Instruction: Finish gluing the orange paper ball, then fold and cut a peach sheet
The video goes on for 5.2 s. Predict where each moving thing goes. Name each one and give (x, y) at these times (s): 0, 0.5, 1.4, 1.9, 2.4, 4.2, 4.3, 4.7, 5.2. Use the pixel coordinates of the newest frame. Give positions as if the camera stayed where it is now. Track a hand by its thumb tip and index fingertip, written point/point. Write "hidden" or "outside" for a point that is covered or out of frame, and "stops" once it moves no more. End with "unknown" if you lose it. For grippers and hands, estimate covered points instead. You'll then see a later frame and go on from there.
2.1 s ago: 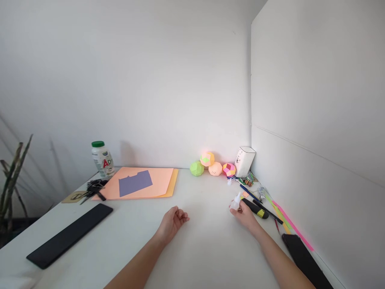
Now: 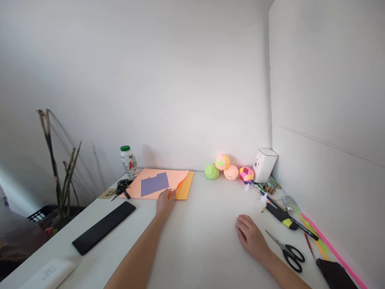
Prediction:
peach paper sheet: hidden hidden hidden hidden (191, 180) hidden (206, 253) stops
left hand: (175, 191)/(173, 190) (173, 189)/(172, 194) (170, 187)/(167, 198) (171, 187)/(170, 197) (186, 197)/(186, 191) (172, 189)/(171, 188) (172, 190)/(173, 190) (182, 199)/(182, 189) (174, 194)/(177, 196)
right hand: (239, 228)/(234, 229) (187, 200)/(183, 197) (187, 203)/(183, 201) (187, 200)/(183, 196) (191, 198)/(185, 196) unknown

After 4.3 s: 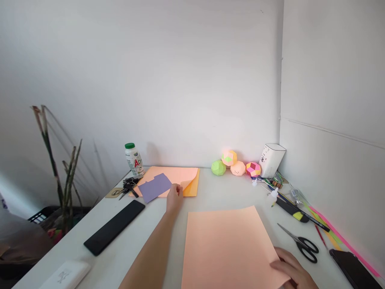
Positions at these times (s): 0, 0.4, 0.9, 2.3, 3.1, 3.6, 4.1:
left hand: (182, 187)/(182, 187) (192, 196)/(191, 186) (183, 191)/(187, 193) (191, 191)/(189, 188) (190, 193)/(190, 189) (189, 193)/(189, 189) (184, 189)/(182, 187)

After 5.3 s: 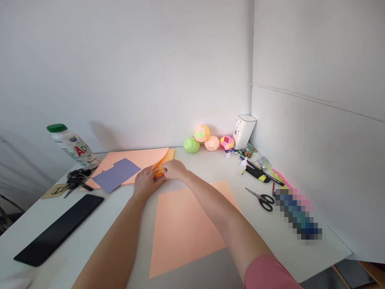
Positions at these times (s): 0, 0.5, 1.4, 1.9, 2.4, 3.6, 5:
yellow-orange paper sheet: (167, 161) (166, 160) (177, 161) (202, 196) (200, 217) (200, 214) (198, 207)
left hand: (163, 177)/(159, 170) (162, 175)/(158, 171) (162, 176)/(159, 168) (163, 174)/(158, 169) (163, 174)/(158, 169) (162, 175)/(157, 169) (155, 176)/(152, 165)
right hand: (163, 176)/(164, 173) (164, 177)/(164, 173) (198, 166)/(197, 167) (247, 220)/(236, 219) (225, 218)/(218, 219) (192, 234)/(185, 216) (161, 177)/(156, 170)

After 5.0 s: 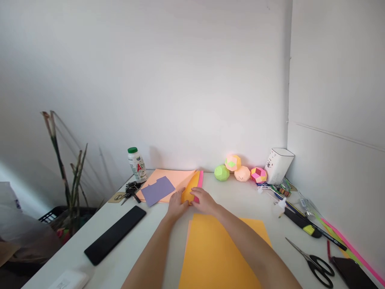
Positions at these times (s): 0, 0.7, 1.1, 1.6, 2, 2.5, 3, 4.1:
lime green paper sheet: hidden hidden hidden (194, 191) (192, 197) (192, 200) (195, 195) hidden
left hand: (185, 201)/(185, 189) (189, 204)/(185, 189) (191, 203)/(186, 189) (189, 197)/(187, 193) (189, 200)/(190, 195) (189, 196)/(192, 200) (187, 199)/(188, 189) (193, 201)/(188, 186)
right hand: (192, 204)/(188, 196) (192, 197)/(192, 195) (198, 197)/(192, 196) (197, 202)/(190, 191) (195, 202)/(190, 193) (191, 195)/(191, 200) (191, 195)/(192, 194) (193, 191)/(195, 189)

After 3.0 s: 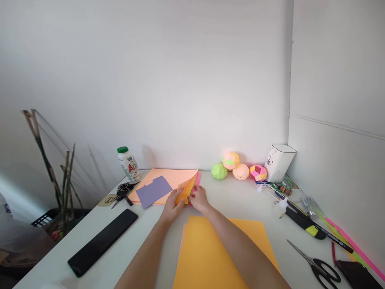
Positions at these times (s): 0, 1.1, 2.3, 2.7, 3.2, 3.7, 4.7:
lime green paper sheet: (191, 195) hidden (191, 201) (194, 194) (197, 185) (200, 184) (244, 189)
left hand: (182, 199)/(184, 189) (189, 201)/(183, 185) (191, 202)/(184, 186) (188, 200)/(184, 186) (192, 201)/(190, 195) (191, 199)/(189, 196) (186, 196)/(184, 189)
right hand: (187, 196)/(188, 194) (189, 191)/(191, 189) (193, 191)/(195, 191) (191, 193)/(193, 193) (193, 193)/(195, 193) (201, 189)/(203, 189) (283, 198)/(296, 216)

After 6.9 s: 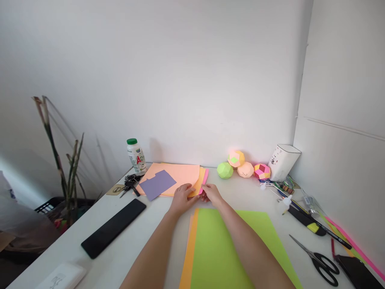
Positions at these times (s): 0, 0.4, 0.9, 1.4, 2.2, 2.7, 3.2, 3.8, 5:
pink paper sheet: (205, 180) (205, 180) (205, 180) (206, 179) (205, 180) (205, 181) (205, 179) (200, 167) (202, 171)
left hand: (198, 195)/(195, 192) (197, 194)/(195, 192) (197, 196)/(194, 191) (197, 195)/(194, 191) (197, 196)/(194, 191) (197, 199)/(191, 183) (198, 198)/(191, 181) (183, 191)/(185, 177) (187, 190)/(193, 178)
right hand: (199, 187)/(199, 188) (199, 187)/(199, 188) (200, 188)/(200, 188) (200, 188)/(199, 189) (200, 190)/(201, 190) (200, 192)/(201, 193) (199, 183)/(200, 184) (194, 169)/(196, 168) (198, 173)/(199, 171)

